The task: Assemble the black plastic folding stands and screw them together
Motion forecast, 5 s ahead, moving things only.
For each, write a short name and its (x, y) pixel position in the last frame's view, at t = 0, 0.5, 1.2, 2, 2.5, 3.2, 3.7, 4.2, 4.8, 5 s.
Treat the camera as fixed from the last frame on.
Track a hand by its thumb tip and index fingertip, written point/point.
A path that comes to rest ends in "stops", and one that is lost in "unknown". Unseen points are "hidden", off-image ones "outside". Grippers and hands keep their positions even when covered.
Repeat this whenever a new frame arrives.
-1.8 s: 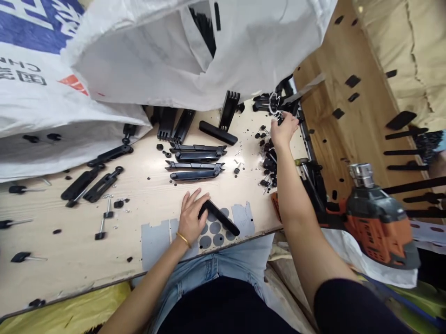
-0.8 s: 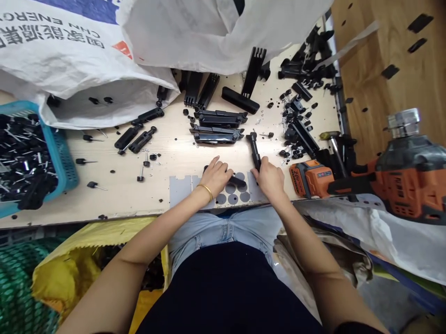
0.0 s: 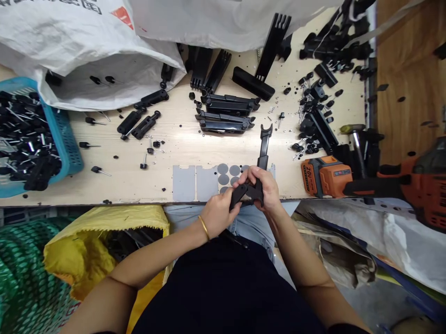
black plastic stand body with hinged link: (239, 195) (242, 197) (243, 190) (227, 168) (225, 160) (224, 157) (221, 154) (222, 154) (228, 157) (227, 159)
black forked stand arm: (263, 158) (272, 165) (279, 175) (264, 166) (265, 164) (258, 165) (255, 167) (257, 171) (267, 171) (266, 169)
black-knobbed screw: (150, 148) (150, 148) (150, 148) (150, 148) (150, 148) (155, 150) (195, 147) (198, 145) hidden hidden
left hand: (239, 201)/(238, 191) (238, 207)/(237, 199) (234, 197)/(236, 190) (228, 171)/(230, 162) (230, 164)/(244, 155) (159, 153)/(159, 142) (197, 149)/(198, 146) (200, 140)/(200, 138) (207, 155)/(207, 153) (206, 159)/(205, 157)
right hand: (252, 165)/(252, 182) (257, 171)/(253, 188) (265, 170)/(255, 182) (238, 176)/(235, 164) (304, 99)/(319, 88) (260, 152)/(256, 148) (253, 156)/(243, 160) (246, 162)/(243, 161) (247, 170)/(248, 152) (249, 171)/(244, 155)

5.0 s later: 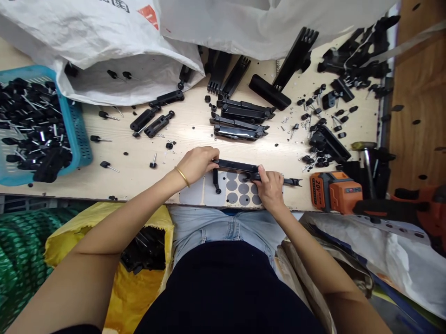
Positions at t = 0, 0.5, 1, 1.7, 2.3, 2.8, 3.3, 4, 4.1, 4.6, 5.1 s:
black plastic stand body with hinged link: (237, 166) (239, 171) (248, 188) (244, 203) (251, 186) (242, 192) (244, 223) (263, 198) (252, 183) (239, 151) (238, 146)
black forked stand arm: (276, 180) (281, 165) (283, 151) (292, 169) (302, 172) (269, 196) (262, 227) hidden hidden hidden hidden
black plastic stand body: (270, 92) (270, 92) (270, 92) (270, 92) (270, 92) (270, 92) (270, 92) (270, 92) (270, 92) (302, 124) (284, 183)
left hand: (217, 165)/(216, 163) (238, 178)/(239, 173) (252, 200)/(244, 188) (250, 185)/(255, 200) (256, 216)/(257, 173) (235, 198)/(246, 174) (240, 232)/(246, 210) (274, 211)/(280, 178) (271, 201)/(277, 172) (252, 159)/(258, 137) (171, 149)/(166, 137)
right hand: (258, 180)/(255, 164) (278, 178)/(291, 162) (266, 152)/(254, 172) (264, 174)/(253, 185) (287, 163)/(270, 173) (264, 199)/(272, 191) (256, 236)/(271, 229) (264, 152)/(255, 147) (272, 138)/(267, 132) (301, 136)/(302, 134) (288, 171)/(287, 169)

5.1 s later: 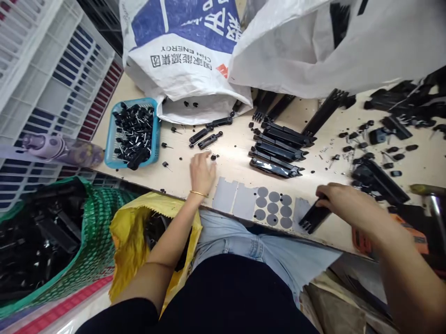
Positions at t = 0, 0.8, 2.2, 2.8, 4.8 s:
black plastic stand body: (317, 212) (284, 204) (275, 204) (275, 203) (266, 204)
short black plastic link: (210, 140) (259, 193) (264, 198) (265, 196) (251, 191)
left hand: (215, 163)/(214, 153) (257, 198)/(259, 190) (264, 198)/(266, 191) (261, 196)/(265, 189) (253, 189)/(258, 180)
right hand: (322, 201)/(321, 199) (283, 208)/(286, 196) (271, 207)/(271, 192) (270, 206)/(271, 191) unknown

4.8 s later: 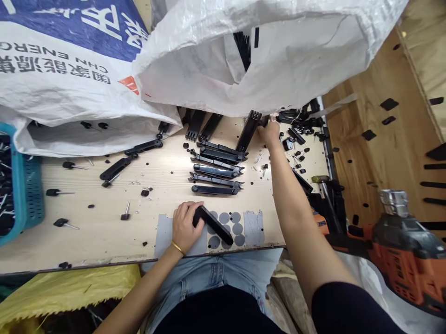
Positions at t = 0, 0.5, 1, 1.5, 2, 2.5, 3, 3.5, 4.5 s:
black plastic stand body: (216, 225) (219, 220) (209, 235) (213, 251) (219, 253) (217, 250) (211, 218) (202, 215) (203, 215)
short black plastic link: (197, 216) (204, 251) (217, 276) hidden hidden hidden (189, 244) (188, 233) (186, 232)
black forked stand arm: hidden (257, 196) (237, 194) (234, 211) (248, 212) (248, 216) (247, 213) (242, 213) (242, 211)
black-knobbed screw: (125, 215) (125, 215) (125, 215) (125, 215) (125, 215) (125, 215) (125, 215) (132, 217) (177, 221)
left hand: (199, 215)/(202, 203) (215, 225)/(213, 221) (213, 243)/(213, 230) (212, 264)/(211, 249) (215, 267)/(215, 259) (208, 263)/(210, 255) (206, 219)/(209, 214) (139, 214)/(135, 203) (176, 219)/(180, 216)

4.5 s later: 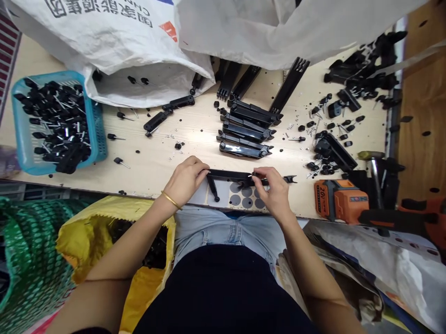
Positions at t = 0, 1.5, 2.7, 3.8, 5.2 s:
black plastic stand body: (229, 175) (236, 173) (256, 193) (249, 152) (249, 152)
black plastic stand body: (289, 85) (289, 85) (289, 85) (261, 182) (248, 182)
short black plastic link: (157, 121) (157, 121) (157, 121) (157, 118) (233, 184)
left hand: (207, 169)/(211, 169) (216, 189)/(232, 168) (268, 208)/(278, 178) (145, 125)/(145, 117) (235, 186)/(234, 180)
right hand: (254, 176)/(252, 171) (249, 187)/(246, 169) (269, 144)/(269, 143) (262, 186)/(262, 172) (250, 190)/(249, 175)

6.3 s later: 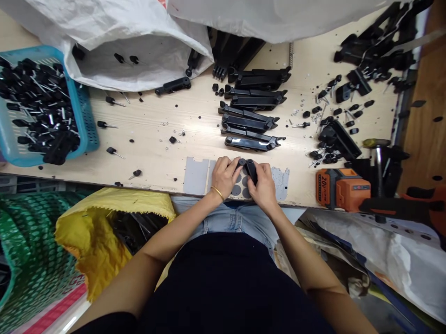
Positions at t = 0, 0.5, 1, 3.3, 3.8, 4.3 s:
black plastic stand body: (252, 171) (251, 172) (252, 171) (324, 171) (258, 194) (255, 176)
black forked stand arm: hidden hidden hidden hidden (368, 45) (325, 169)
left hand: (240, 165)/(239, 158) (243, 169)/(241, 162) (242, 169)/(242, 161) (283, 134)/(339, 96) (256, 186)/(267, 185) (246, 176)/(249, 170)
right hand: (250, 178)/(248, 161) (250, 179)/(248, 162) (250, 179)/(248, 161) (207, 217)/(202, 192) (358, 49)/(351, 54) (341, 142)/(337, 148)

